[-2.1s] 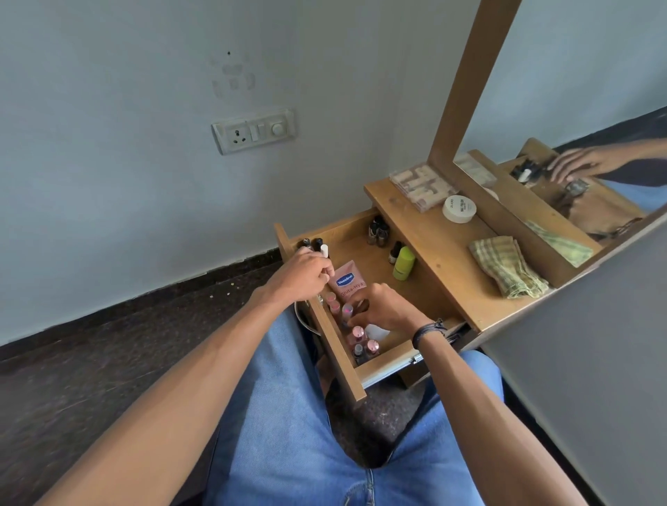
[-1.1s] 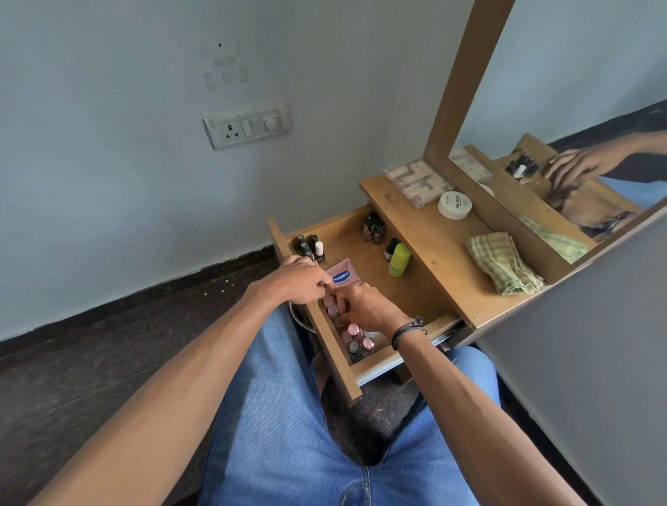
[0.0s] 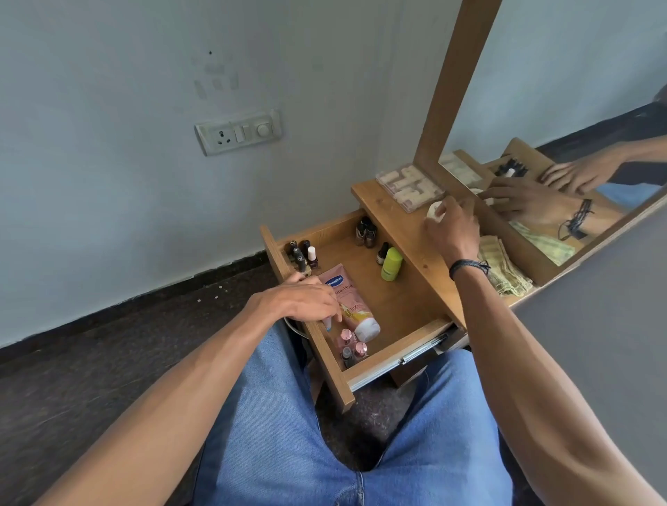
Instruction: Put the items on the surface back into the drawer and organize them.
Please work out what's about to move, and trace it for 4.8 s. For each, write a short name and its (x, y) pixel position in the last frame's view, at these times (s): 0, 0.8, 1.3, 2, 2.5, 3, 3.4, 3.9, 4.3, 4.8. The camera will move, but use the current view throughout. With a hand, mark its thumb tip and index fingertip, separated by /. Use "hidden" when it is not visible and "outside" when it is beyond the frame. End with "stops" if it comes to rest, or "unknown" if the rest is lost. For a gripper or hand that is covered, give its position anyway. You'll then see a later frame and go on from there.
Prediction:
round white cream jar: (436, 213) (352, 257) (354, 262) (361, 264) stops
flat beige makeup palette: (410, 188) (410, 188) (410, 188) (405, 185) (406, 184) (404, 184) (397, 211) (383, 305) (403, 313) (391, 307)
left hand: (330, 307)/(340, 324) (332, 310)/(340, 318) (332, 309)/(342, 310) (332, 305)/(347, 310) (332, 306)/(347, 310) (332, 304)/(346, 308) (331, 303)/(347, 308) (331, 307)/(342, 310) (332, 313)/(349, 302) (333, 310)/(343, 302)
right hand: (432, 223)/(438, 218) (347, 266)/(356, 258) (355, 262)/(357, 271) (399, 206)/(416, 190) (400, 205)/(417, 192) (393, 202)/(414, 194) (393, 226)/(414, 216) (372, 322)/(396, 305) (382, 334)/(412, 318) (375, 327)/(401, 311)

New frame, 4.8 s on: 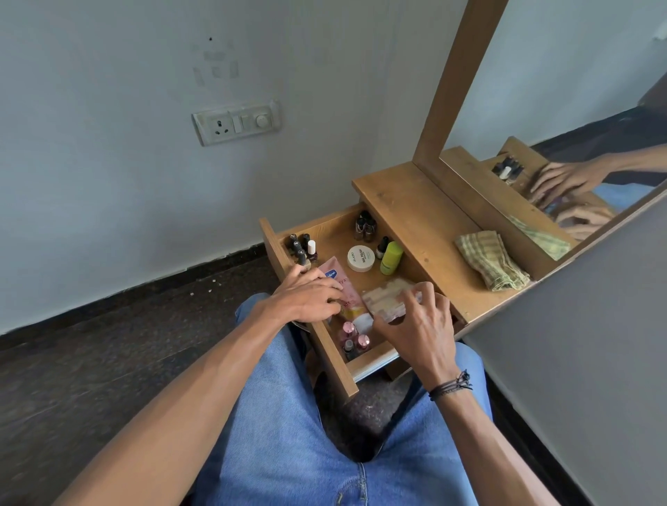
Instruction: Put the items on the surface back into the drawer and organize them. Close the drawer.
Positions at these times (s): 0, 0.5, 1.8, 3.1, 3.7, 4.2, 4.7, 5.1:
flat beige makeup palette: (392, 299) (390, 300) (390, 297) (391, 297) (412, 294) stops
wooden drawer: (356, 293) (356, 293) (356, 293) (356, 293) (356, 293) (358, 294) (367, 286) (379, 279)
pink Vaseline lotion tube: (348, 292) (348, 292) (348, 292) (348, 292) (353, 292) (359, 292) (432, 280) (432, 280)
left hand: (335, 303)/(344, 295) (337, 300)/(350, 298) (338, 300)/(350, 297) (284, 291)/(286, 272) (288, 289)/(289, 273) (289, 289)/(291, 271) (319, 299)/(308, 265) (364, 297)/(340, 256)
right hand: (377, 319)/(402, 304) (380, 328)/(403, 300) (383, 309)/(401, 301) (380, 317)/(380, 301) (346, 314)/(349, 291) (356, 297)/(358, 286) (448, 334)/(445, 327) (463, 332)/(462, 325)

